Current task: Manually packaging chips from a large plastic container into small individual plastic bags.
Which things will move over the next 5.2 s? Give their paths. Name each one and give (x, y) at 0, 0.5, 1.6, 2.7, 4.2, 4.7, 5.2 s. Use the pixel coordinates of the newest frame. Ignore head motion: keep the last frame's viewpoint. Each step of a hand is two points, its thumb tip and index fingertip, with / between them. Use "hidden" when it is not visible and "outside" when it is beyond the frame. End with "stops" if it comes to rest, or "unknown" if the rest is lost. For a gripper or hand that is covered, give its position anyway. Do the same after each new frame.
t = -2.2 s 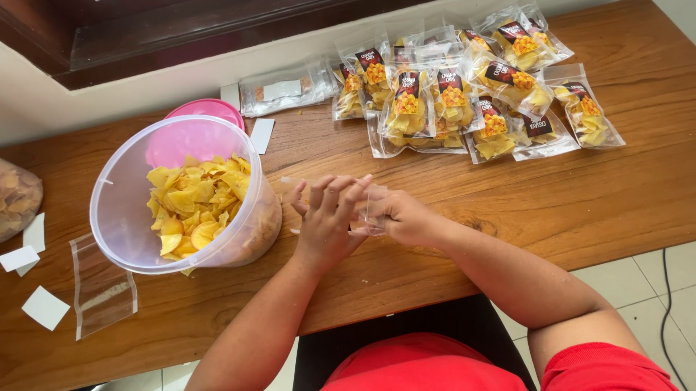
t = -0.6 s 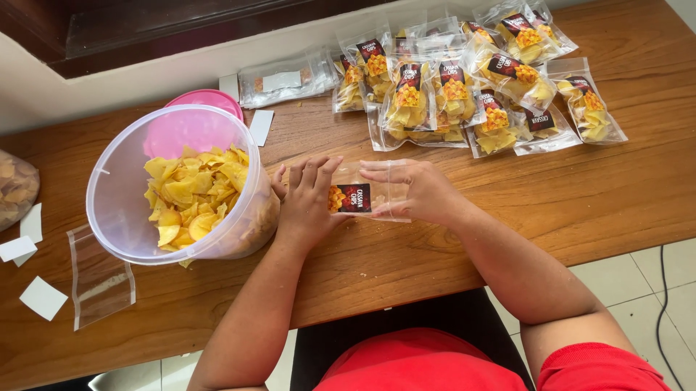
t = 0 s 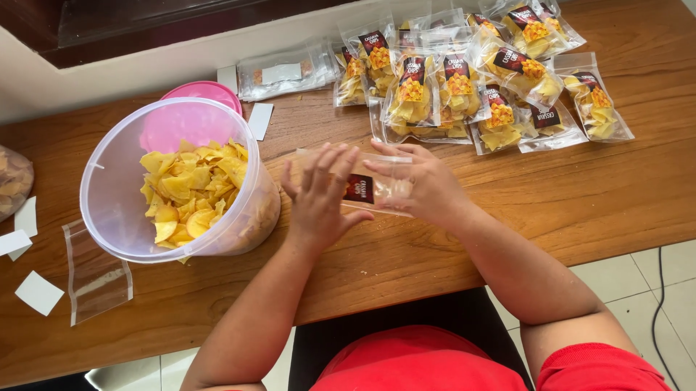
clear zip bag with cassava chips label: (355, 185) (349, 189) (323, 206) hidden (312, 196) (311, 196) (304, 197)
pinch of yellow chips: hidden hidden hidden hidden (314, 149) (296, 173) (292, 206)
left hand: (381, 217)/(355, 152) (388, 206)/(375, 173) (365, 225)/(320, 183) (360, 214)/(341, 174) (352, 218)/(292, 167) (350, 213)/(286, 163) (349, 211)/(283, 165)
right hand: (372, 207)/(365, 168) (359, 204)/(368, 194) (374, 192)/(388, 199) (244, 197)/(192, 159) (297, 189)/(314, 133) (291, 192)/(294, 157) (294, 206)/(298, 177)

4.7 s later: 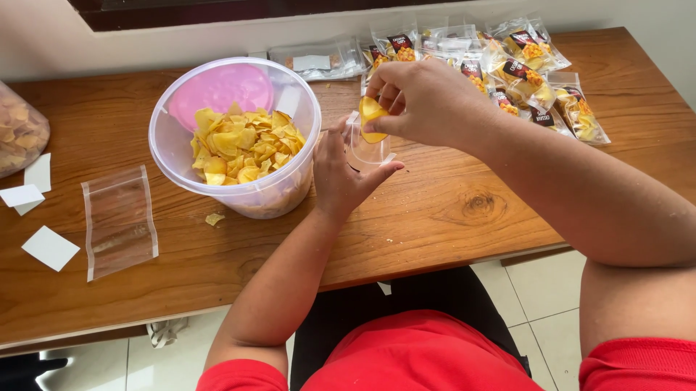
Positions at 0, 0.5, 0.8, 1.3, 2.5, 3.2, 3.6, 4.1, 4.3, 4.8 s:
pinch of yellow chips: (373, 117) (360, 150) (356, 163) hidden hidden hidden hidden hidden hidden hidden
left hand: (401, 167)/(348, 118) (400, 165)/(346, 119) (402, 172)/(353, 123) (400, 158)/(360, 112) (391, 162)/(356, 123) (394, 159)/(363, 123) (391, 164)/(362, 128) (392, 163)/(364, 128) (392, 162)/(365, 128) (390, 168)/(366, 136)
right hand: (367, 133)/(372, 103) (364, 149)/(368, 125) (340, 138)/(362, 140) (262, 158)/(206, 159) (259, 166)/(214, 176) (252, 174)/(237, 188) (261, 179)/(243, 184) (257, 172)/(242, 186) (269, 177)/(244, 183) (263, 172)/(235, 165)

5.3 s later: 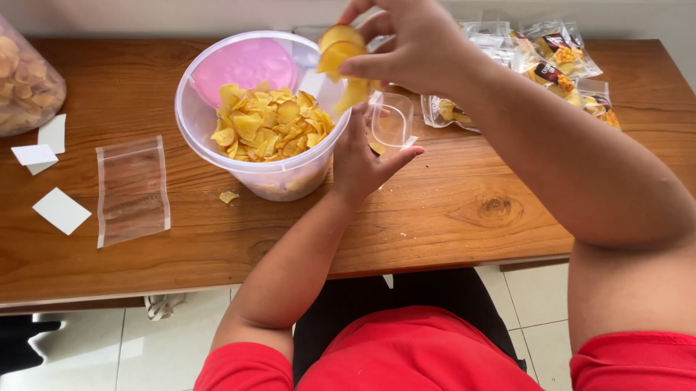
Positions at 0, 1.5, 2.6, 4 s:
clear zip bag with cassava chips label: (385, 127) (395, 136) (383, 150) (398, 172)
bunch of yellow chips: (346, 63) (400, 106) (384, 146) hidden
left hand: (420, 153)/(374, 106) (425, 153)/(373, 110) (410, 162)/(385, 104) (440, 191)/(410, 149)
right hand: (342, 74)/(345, 33) (389, 123)/(407, 101) (393, 133)/(382, 136) (297, 152)/(269, 99)

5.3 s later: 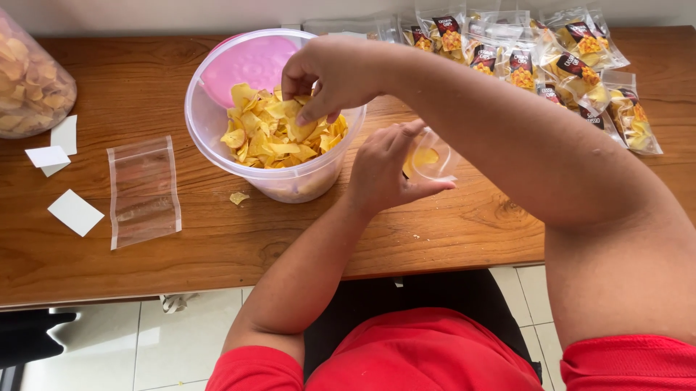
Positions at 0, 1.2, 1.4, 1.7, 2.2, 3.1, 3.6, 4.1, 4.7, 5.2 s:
clear zip bag with cassava chips label: (425, 159) (410, 141) (409, 140) (409, 142) (395, 182) (347, 195) (428, 236) (426, 207) (403, 154) (400, 147)
pinch of yellow chips: (296, 114) (432, 105) (428, 100) (418, 125) hidden hidden hidden hidden hidden hidden
left hand: (454, 185)/(427, 126) (440, 156)/(391, 105) (441, 157)/(393, 104) (439, 157)/(390, 105) (376, 187)/(437, 137) (272, 210)/(393, 185) (401, 245)/(482, 243) (418, 224)/(472, 189) (430, 159)/(403, 106) (427, 153)/(403, 99)
right hand: (305, 124)/(297, 104) (419, 134)/(421, 106) (415, 133)/(420, 97) (427, 137)/(414, 107) (422, 136)/(415, 122) (338, 156)/(342, 149) (332, 120)/(336, 112) (351, 124)/(350, 116) (414, 124)/(422, 111) (434, 108)/(455, 104)

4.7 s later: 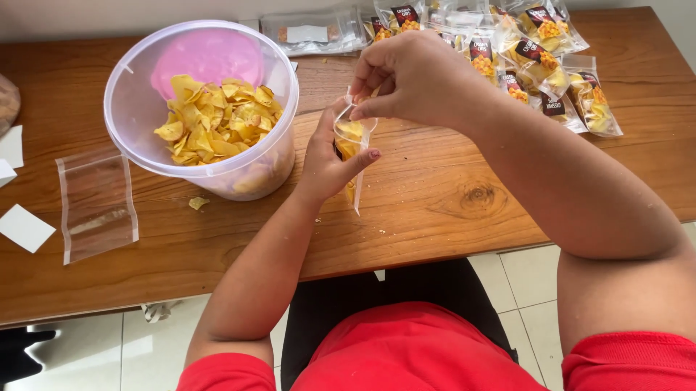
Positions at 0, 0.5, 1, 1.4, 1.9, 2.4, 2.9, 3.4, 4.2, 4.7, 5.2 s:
clear zip bag with cassava chips label: (352, 147) (346, 139) (343, 139) (348, 163) (349, 166) (364, 145) (375, 152) (397, 157) (393, 174) (406, 171) (400, 164)
small yellow chip fragment: hidden (413, 154) (408, 134) hidden hidden hidden hidden hidden hidden hidden hidden
left hand: (377, 150)/(350, 97) (372, 144)/(347, 90) (362, 145)/(350, 90) (345, 166)/(370, 122) (383, 172)/(378, 117) (354, 136)/(336, 89) (374, 138)/(364, 112) (369, 130)/(379, 127) (384, 141)/(386, 142) (377, 137)/(385, 144) (368, 132)/(376, 134)
right hand: (355, 115)/(360, 101) (382, 98)/(403, 92) (415, 135)/(414, 134) (364, 132)/(350, 132) (375, 202)/(374, 165) (366, 132)/(370, 83) (385, 122)/(381, 109) (398, 131)/(402, 120) (383, 148)/(389, 147) (390, 142)/(395, 142) (397, 135)/(413, 141)

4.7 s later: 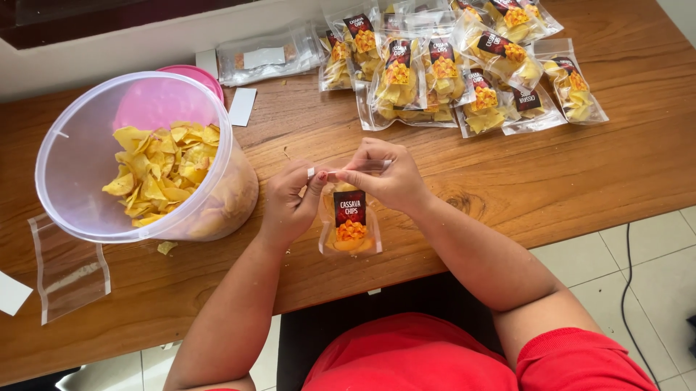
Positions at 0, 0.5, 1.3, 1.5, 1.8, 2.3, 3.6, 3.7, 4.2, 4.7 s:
clear zip bag with cassava chips label: (349, 211) (343, 203) (415, 90) (562, 105) (577, 172) (563, 169) stops
empty clear zip bag: hidden hidden hidden hidden hidden (267, 58) (267, 58) (261, 60) (266, 26) (309, 130)
left hand: (323, 172)/(335, 177) (315, 167)/(325, 167) (290, 153)/(287, 128) (305, 159)/(301, 136) (316, 166)/(329, 160) (306, 162)/(320, 156) (313, 176)/(307, 179) (314, 175)/(307, 179) (313, 174)/(308, 161) (314, 169)/(282, 125)
right hand: (339, 174)/(345, 173) (346, 166)/(365, 170) (423, 116)/(434, 96) (546, 125)/(568, 112) (588, 181)/(608, 166) (575, 137)/(589, 130) (298, 63)/(285, 54) (298, 62)/(289, 59) (287, 15)/(285, 11) (348, 121)/(350, 117)

